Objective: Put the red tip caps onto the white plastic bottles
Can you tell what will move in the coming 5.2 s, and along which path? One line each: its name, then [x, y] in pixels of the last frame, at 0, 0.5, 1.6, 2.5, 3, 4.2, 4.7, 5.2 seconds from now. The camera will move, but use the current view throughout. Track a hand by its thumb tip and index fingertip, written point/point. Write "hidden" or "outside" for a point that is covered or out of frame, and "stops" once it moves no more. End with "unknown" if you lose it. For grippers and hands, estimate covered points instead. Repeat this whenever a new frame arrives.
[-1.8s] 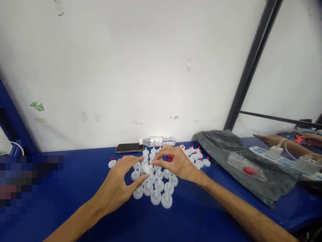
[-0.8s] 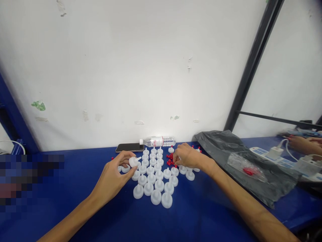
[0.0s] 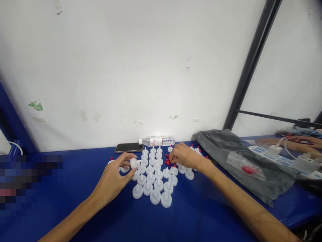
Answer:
white plastic nozzle top: [134, 163] [135, 164] [135, 164] [137, 164] [142, 167] [133, 165] hidden hidden
red tip cap: hidden hidden hidden hidden [150, 165] [134, 167] hidden hidden
left hand: [135, 167]/[135, 159] [136, 168]/[137, 160] [136, 168]/[137, 160] [139, 167]/[140, 157] [143, 172]/[144, 159] [140, 168]/[140, 159] [133, 165]/[135, 168] [129, 171]/[129, 178]

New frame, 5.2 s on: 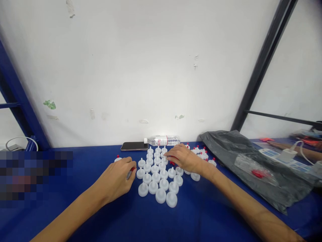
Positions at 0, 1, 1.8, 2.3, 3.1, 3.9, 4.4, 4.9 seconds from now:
white plastic nozzle top: [165, 161] [145, 165] [147, 168] [148, 167] [149, 171] [124, 152] [128, 156] [137, 159]
red tip cap: hidden hidden [172, 160] [155, 162] hidden hidden hidden [140, 166]
left hand: [135, 169]/[135, 175] [146, 170]/[145, 164] [149, 173]/[148, 165] [151, 171]/[151, 161] [154, 170]/[157, 164] [133, 151]/[130, 147] [137, 155]/[135, 151] [143, 168]/[144, 154]
right hand: [167, 158]/[164, 157] [179, 159]/[178, 161] [173, 160]/[171, 161] [156, 165]/[154, 164] [153, 171]/[151, 172] [164, 154]/[162, 155] [161, 160]/[161, 162] [156, 177]/[151, 151]

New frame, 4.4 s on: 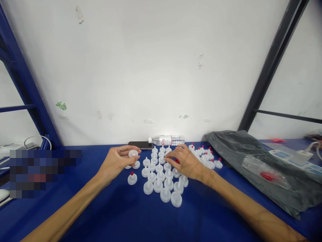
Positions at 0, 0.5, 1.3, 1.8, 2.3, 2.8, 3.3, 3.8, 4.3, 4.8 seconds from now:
white plastic nozzle top: [133, 155] [142, 158] [152, 173] [125, 160] hidden hidden hidden hidden hidden hidden
white plastic nozzle top: [168, 167] [168, 167] [168, 167] [168, 167] [165, 157] [148, 161] [149, 163] [152, 165] stops
red tip cap: hidden [145, 165] [154, 182] hidden hidden hidden hidden hidden hidden hidden
red tip cap: hidden hidden hidden hidden hidden hidden [176, 161] [162, 154] [157, 165] hidden
left hand: [142, 154]/[140, 151] [147, 167]/[148, 153] [156, 187]/[161, 171] [135, 155]/[136, 159] [136, 160]/[137, 160] [148, 166]/[150, 156] [148, 167]/[151, 158] [153, 169]/[155, 158] [156, 170]/[156, 157] [156, 171]/[155, 160]
right hand: [166, 160]/[166, 162] [160, 176]/[156, 151] [151, 193]/[147, 165] [167, 160]/[166, 160] [167, 155]/[166, 157] [174, 155]/[173, 157] [180, 163]/[179, 166] [165, 156]/[161, 155] [159, 168]/[155, 167] [157, 176]/[151, 171]

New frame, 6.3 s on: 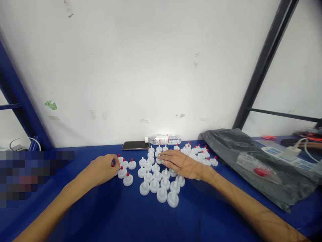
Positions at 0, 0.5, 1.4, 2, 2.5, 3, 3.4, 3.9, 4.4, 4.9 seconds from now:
white plastic nozzle top: [159, 160] [144, 161] [139, 157] [145, 163] [149, 169] [130, 151] [108, 159] [107, 161] [107, 164] [106, 168]
white plastic nozzle top: [165, 154] [165, 154] [165, 154] [165, 154] [165, 154] [165, 154] [165, 154] [165, 154] [165, 155] [150, 166]
red tip cap: hidden hidden hidden [157, 158] [153, 170] hidden hidden hidden hidden [105, 162]
left hand: [117, 164]/[117, 167] [146, 161]/[145, 155] [144, 159]/[142, 152] [150, 166]/[149, 157] [155, 172]/[156, 160] [137, 151]/[134, 146] [113, 155]/[112, 158] [114, 153]/[114, 158] [132, 155]/[134, 157] [150, 172]/[152, 158]
right hand: [164, 163]/[157, 160] [160, 161]/[147, 156] [181, 158]/[179, 162] [158, 162]/[156, 160] [151, 172]/[149, 171] [163, 152]/[161, 149] [174, 158]/[174, 158] [174, 155]/[172, 157] [166, 152]/[165, 153] [154, 161]/[152, 159]

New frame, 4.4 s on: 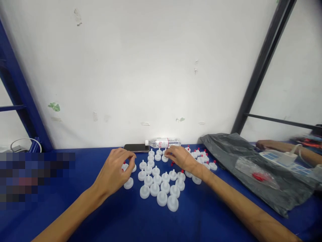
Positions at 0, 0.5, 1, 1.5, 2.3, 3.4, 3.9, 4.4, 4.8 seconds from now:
white plastic nozzle top: [165, 158] [151, 169] [150, 168] [149, 170] hidden [108, 163] stops
white plastic nozzle top: [166, 153] [166, 153] [166, 153] [166, 153] [164, 152] [146, 164] [140, 160] [146, 163] [148, 165]
red tip cap: hidden hidden [155, 163] hidden hidden [107, 158] stops
red tip cap: hidden hidden hidden hidden hidden hidden hidden [160, 155] [154, 164]
left hand: [133, 157]/[136, 160] [152, 175]/[153, 161] [152, 172]/[154, 158] [157, 176]/[154, 160] unknown
right hand: [167, 155]/[165, 156] [155, 164]/[154, 162] [155, 166]/[155, 163] [153, 174]/[148, 174] [164, 153]/[161, 150] [162, 163]/[148, 154] [171, 163]/[170, 162] [160, 157]/[160, 157] [154, 164]/[153, 164]

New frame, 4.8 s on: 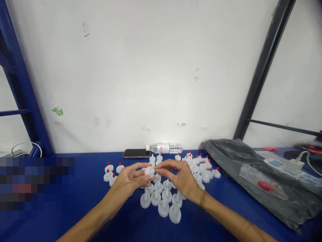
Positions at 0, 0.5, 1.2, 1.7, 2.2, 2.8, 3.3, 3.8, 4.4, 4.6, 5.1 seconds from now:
white plastic nozzle top: [149, 172] [149, 181] [146, 169] [136, 168] [136, 168] hidden hidden hidden hidden hidden hidden
white plastic nozzle top: [159, 164] [159, 164] [159, 164] [159, 164] [159, 164] [143, 164] [143, 166] [145, 167] [146, 169] [146, 172] [143, 175]
red tip cap: [155, 171] [154, 167] [152, 162] [138, 162] stops
red tip cap: hidden hidden hidden hidden hidden hidden hidden [156, 164] [151, 169] [151, 171] [150, 177]
left hand: [152, 174]/[152, 166] [156, 183]/[157, 176] [142, 162]/[145, 159] [130, 157]/[133, 158] [133, 163]/[136, 164] [146, 169]/[143, 165] [146, 169]/[142, 164] [147, 171]/[145, 163] [149, 170]/[149, 161] [151, 173]/[151, 164] [151, 175]/[150, 171]
right hand: [156, 171]/[154, 170] [153, 184]/[147, 184] [146, 166]/[145, 164] [142, 158]/[142, 156] [161, 161]/[160, 162] [165, 158]/[161, 157] [174, 168]/[175, 167] [156, 166]/[156, 165] [151, 171]/[150, 170] [149, 177]/[146, 177] [146, 182]/[143, 178]

